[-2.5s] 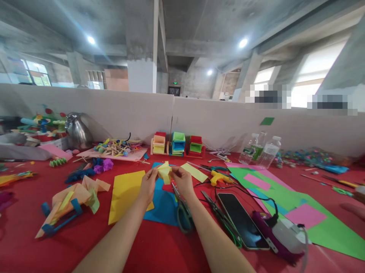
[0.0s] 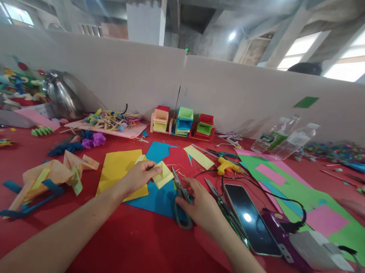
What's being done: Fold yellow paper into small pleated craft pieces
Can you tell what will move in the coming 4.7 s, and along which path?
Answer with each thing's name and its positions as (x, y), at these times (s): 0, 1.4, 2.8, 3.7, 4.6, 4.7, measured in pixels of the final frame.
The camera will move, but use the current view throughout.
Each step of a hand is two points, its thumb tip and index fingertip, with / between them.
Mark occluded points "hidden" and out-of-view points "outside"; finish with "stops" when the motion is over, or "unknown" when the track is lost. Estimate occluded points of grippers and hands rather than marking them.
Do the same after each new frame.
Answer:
pale yellow folded paper piece: (163, 175) (165, 208) (163, 205) stops
grey-handled scissors: (182, 199) (191, 187) stops
left hand: (165, 170)/(159, 178) (157, 220)/(158, 220) (160, 218)/(162, 222) (152, 208)/(161, 209) (168, 207)/(165, 203) (167, 205)/(164, 201)
right hand: (177, 198)/(179, 180) (174, 215)/(170, 222) (172, 209)/(174, 207) (168, 217)/(165, 220) (169, 202)/(168, 194) (168, 204)/(170, 203)

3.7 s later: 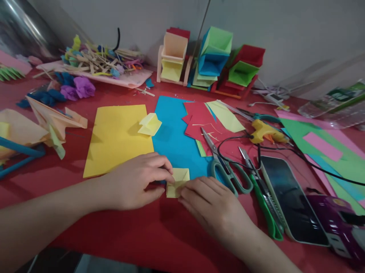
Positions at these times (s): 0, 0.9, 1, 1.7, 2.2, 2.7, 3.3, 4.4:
pale yellow folded paper piece: (178, 183) (178, 186) (180, 187) (184, 170) stops
left hand: (162, 186)/(175, 187) (190, 194)/(183, 184) (186, 189)/(181, 181) (175, 182)/(179, 175) (177, 180)/(173, 181) (179, 178)/(170, 178) (177, 175)/(169, 178) (175, 183)/(185, 175)
right hand: (185, 198)/(180, 199) (190, 185)/(188, 172) (189, 188)/(191, 185) (194, 179)/(187, 172) (190, 178)/(189, 181) (188, 174)/(192, 178) (189, 173)/(192, 179) (189, 174)/(192, 171)

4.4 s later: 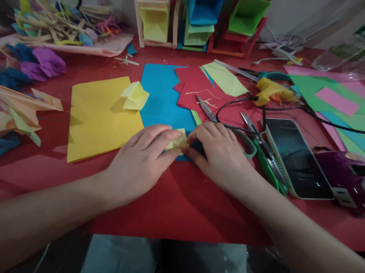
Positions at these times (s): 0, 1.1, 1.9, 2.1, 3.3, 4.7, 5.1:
pale yellow folded paper piece: (177, 141) (173, 142) (192, 91) (193, 109) (186, 125) (173, 119) (181, 119)
pale yellow pleated paper piece: (135, 96) (135, 96) (135, 96) (135, 96) (135, 96) (157, 111) (170, 99)
left hand: (170, 156)/(182, 147) (162, 157)/(169, 155) (194, 63)/(196, 70) (197, 80)/(195, 91) (181, 110)/(178, 117) (153, 95)/(166, 95) (174, 105)/(184, 92)
right hand: (187, 147)/(190, 143) (184, 156)/(178, 153) (208, 86)/(197, 88) (210, 92)/(200, 89) (197, 113)/(193, 122) (194, 113)/(190, 117) (198, 109)/(189, 110)

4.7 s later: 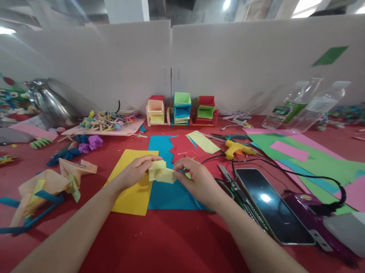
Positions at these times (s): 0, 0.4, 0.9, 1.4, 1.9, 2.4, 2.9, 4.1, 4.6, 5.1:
pale yellow folded paper piece: (166, 176) (169, 177) (171, 180) (167, 176) (164, 171) (162, 164) (165, 164) (161, 135) (164, 144) (167, 137)
pale yellow pleated paper piece: (156, 170) (162, 166) (164, 180) (165, 179) (162, 175) (161, 166) (163, 166) hidden (164, 145) (168, 141)
large yellow paper sheet: (130, 184) (130, 184) (130, 184) (130, 184) (130, 184) (130, 184) (130, 184) (130, 184) (130, 184) (141, 195)
left hand: (153, 161)/(162, 159) (164, 170)/(170, 161) (167, 173)/(177, 170) (166, 169)/(175, 167) (163, 166)/(168, 163) (158, 158)/(165, 153) (162, 164)/(167, 161) (161, 137)/(160, 137) (167, 147)/(167, 143) (142, 148)/(142, 143)
right hand: (177, 173)/(174, 175) (178, 170)/(173, 171) (177, 171)/(173, 173) (175, 167)/(172, 162) (171, 181)/(167, 157) (172, 171)/(169, 173) (178, 167)/(172, 170) (183, 165)/(177, 162) (171, 189)/(170, 187) (171, 177)/(172, 168)

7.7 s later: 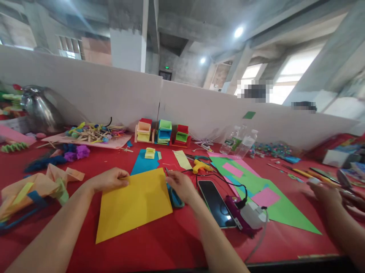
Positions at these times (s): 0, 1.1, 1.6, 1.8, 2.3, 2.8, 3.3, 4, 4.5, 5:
large yellow paper sheet: (136, 202) (135, 199) (133, 214) (133, 215) (139, 221) (140, 220) (143, 218) stops
left hand: (131, 185)/(128, 186) (126, 179)/(130, 178) (129, 189)/(131, 191) (130, 192)/(132, 192) (139, 197)/(144, 189) (141, 195)/(151, 183) (151, 225)/(169, 210) stops

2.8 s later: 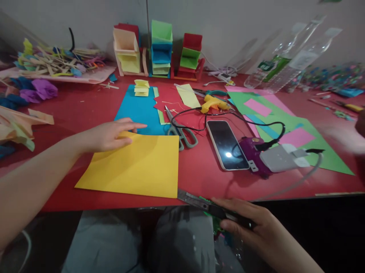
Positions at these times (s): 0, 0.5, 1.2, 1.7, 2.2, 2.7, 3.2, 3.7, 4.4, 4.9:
green utility knife: (216, 210) (216, 210) (212, 215) (209, 219) (204, 219) (199, 219) (193, 219) (187, 220) (174, 219) hidden
left hand: (132, 139)/(145, 126) (147, 170)/(168, 155) stops
right hand: (221, 218)/(210, 198) (222, 220)/(210, 201) (218, 225)/(207, 204) (212, 228)/(204, 207) (208, 229)/(200, 208) (203, 228)/(196, 208) unknown

